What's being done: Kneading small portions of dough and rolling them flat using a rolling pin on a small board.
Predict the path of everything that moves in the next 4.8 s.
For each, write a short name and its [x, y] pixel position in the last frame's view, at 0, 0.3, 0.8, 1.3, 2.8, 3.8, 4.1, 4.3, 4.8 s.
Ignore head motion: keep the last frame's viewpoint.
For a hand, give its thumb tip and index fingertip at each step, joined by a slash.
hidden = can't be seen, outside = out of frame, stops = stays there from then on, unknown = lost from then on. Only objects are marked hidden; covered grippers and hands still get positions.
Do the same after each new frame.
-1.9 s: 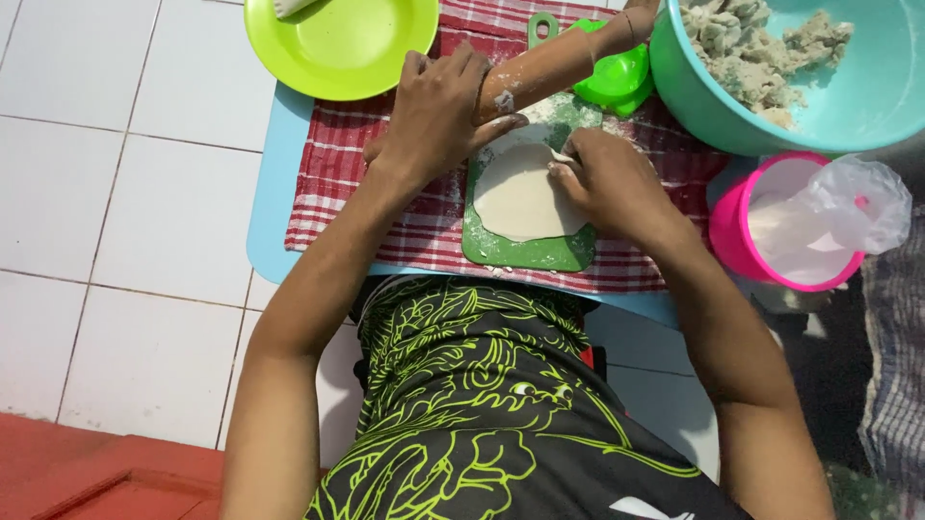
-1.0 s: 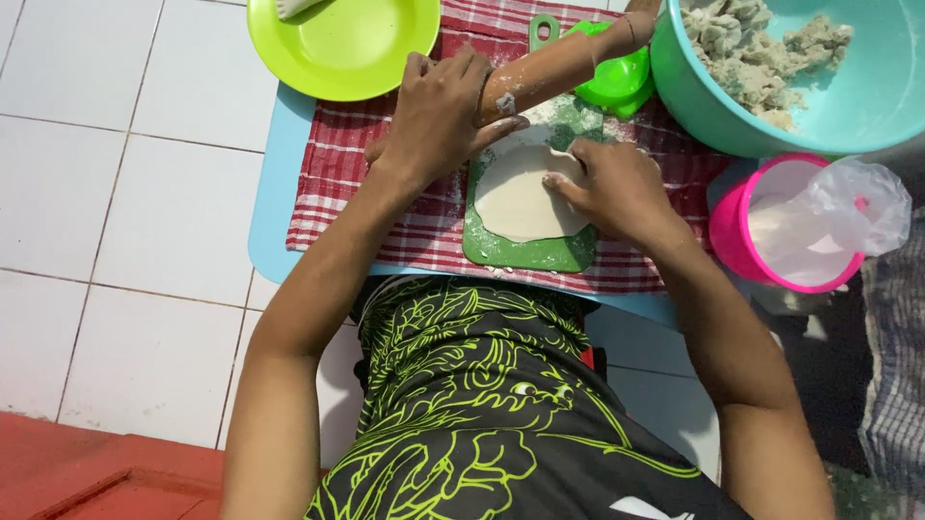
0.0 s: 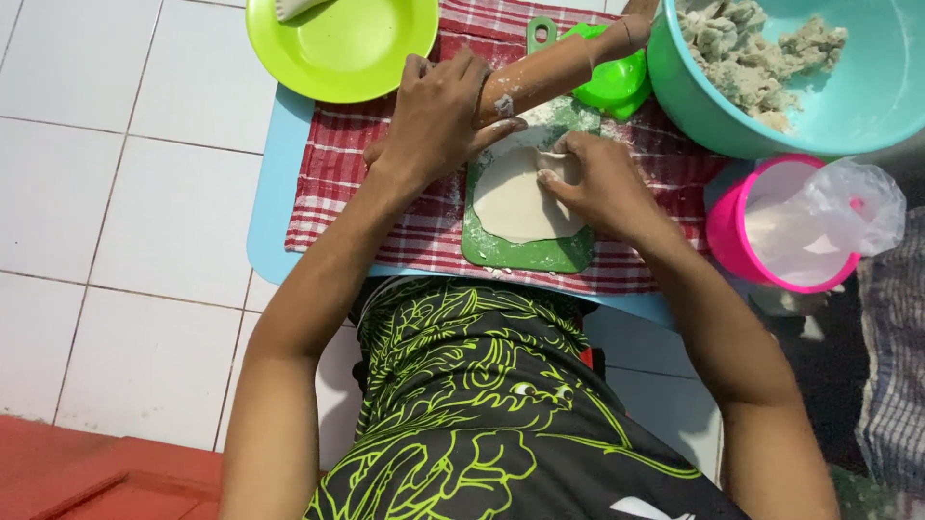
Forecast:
right hand: [551, 181]/[561, 160] [549, 177]/[557, 159] [543, 174]/[540, 161] [535, 171]/[543, 163] [567, 189]/[577, 185] [567, 231]/[581, 133] [570, 222]/[573, 151] [564, 211]/[552, 181] [571, 213]/[564, 206]

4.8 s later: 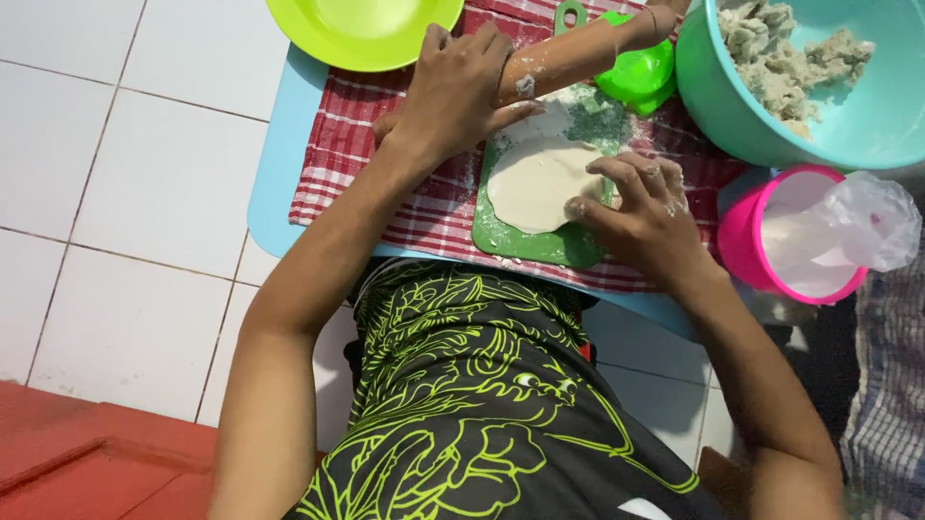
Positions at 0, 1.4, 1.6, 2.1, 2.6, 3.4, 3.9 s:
right hand: [584, 208]/[580, 199] [544, 225]/[550, 215] [540, 234]/[540, 202] [521, 228]/[534, 172] [521, 225]/[533, 176] [530, 199]/[536, 181] [516, 210]/[536, 182]

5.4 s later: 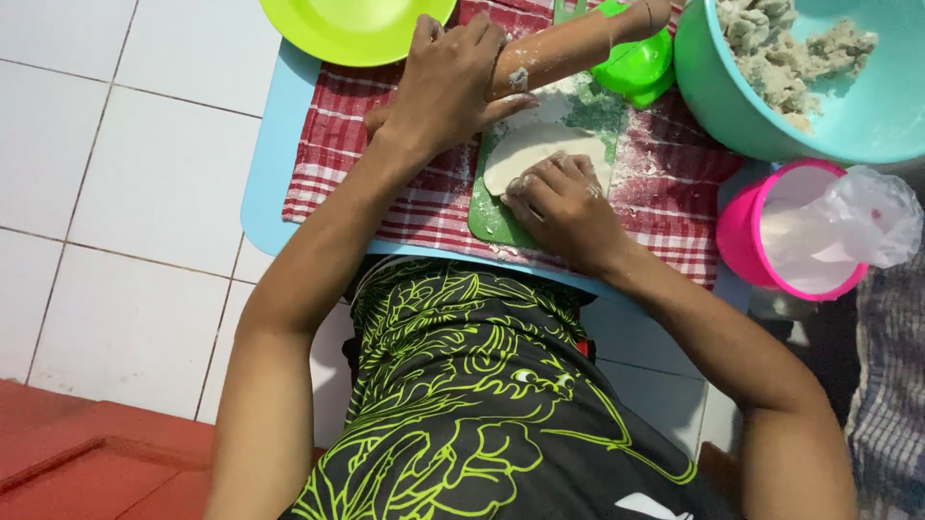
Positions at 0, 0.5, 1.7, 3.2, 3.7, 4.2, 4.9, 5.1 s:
wooden rolling pin: [517, 66] [516, 67] [517, 65] [517, 70] [515, 75] [514, 62] [493, 37] [490, 36]
small piece of white dough: [543, 159] [542, 158] [547, 157] [553, 159] [545, 163] [589, 136] [584, 143] [585, 150]
left hand: [537, 98]/[493, 48] [533, 98]/[491, 51] [529, 99]/[493, 53] [522, 104]/[490, 59] [524, 107]/[492, 60] [525, 99]/[488, 48] [509, 82]/[461, 29] [509, 83]/[461, 30]
right hand: [511, 193]/[520, 192] [511, 201]/[525, 195] [526, 195]/[530, 187] [561, 194]/[564, 177] [559, 186]/[559, 185] [615, 137]/[617, 125] [625, 121]/[597, 100] [614, 146]/[593, 101]

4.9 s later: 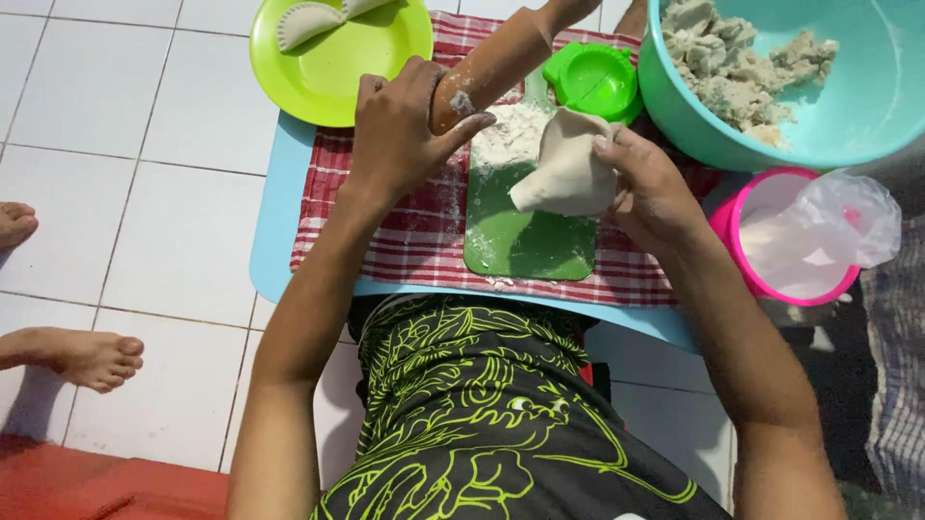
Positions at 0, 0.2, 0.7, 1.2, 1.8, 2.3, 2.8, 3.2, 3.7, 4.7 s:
wooden rolling pin: [473, 84] [470, 83] [415, 140] [409, 151] [403, 161] stops
small piece of white dough: [568, 170] [568, 177] [568, 163] [579, 158] [542, 171] [536, 172] [532, 169] [527, 158] [542, 150] [544, 128]
left hand: [492, 122]/[445, 80] [492, 123]/[445, 80] [435, 165]/[396, 145] [428, 172]/[393, 142] [533, 188]/[530, 164] [532, 162]/[530, 143] [527, 162]/[529, 158] [530, 146]/[529, 143] [534, 140]/[546, 128] [570, 133]/[555, 80]
right hand: [603, 147]/[577, 129] [594, 172]/[572, 131] [583, 155]/[585, 134] [618, 127]/[603, 135] [560, 164]/[570, 156] [551, 171]/[556, 147] [558, 156]/[559, 146] [557, 159]/[558, 136] [553, 162]/[560, 123] [559, 138]/[535, 111]

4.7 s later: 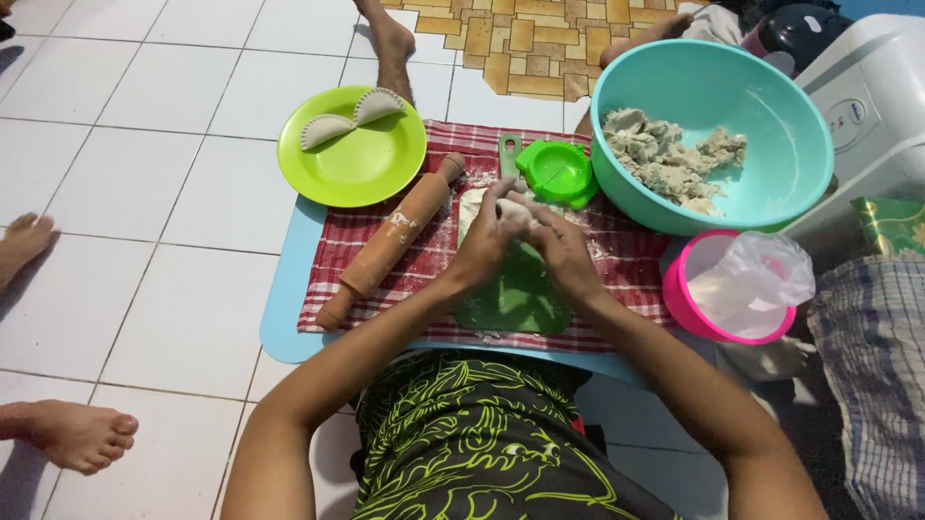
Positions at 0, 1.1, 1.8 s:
small piece of white dough: [512, 214] [514, 218] [519, 236]
left hand: [532, 217]/[519, 178] [540, 231]/[532, 217] [519, 219]/[537, 231]
right hand: [523, 221]/[504, 201] [510, 245]/[516, 205] [508, 257]/[514, 210]

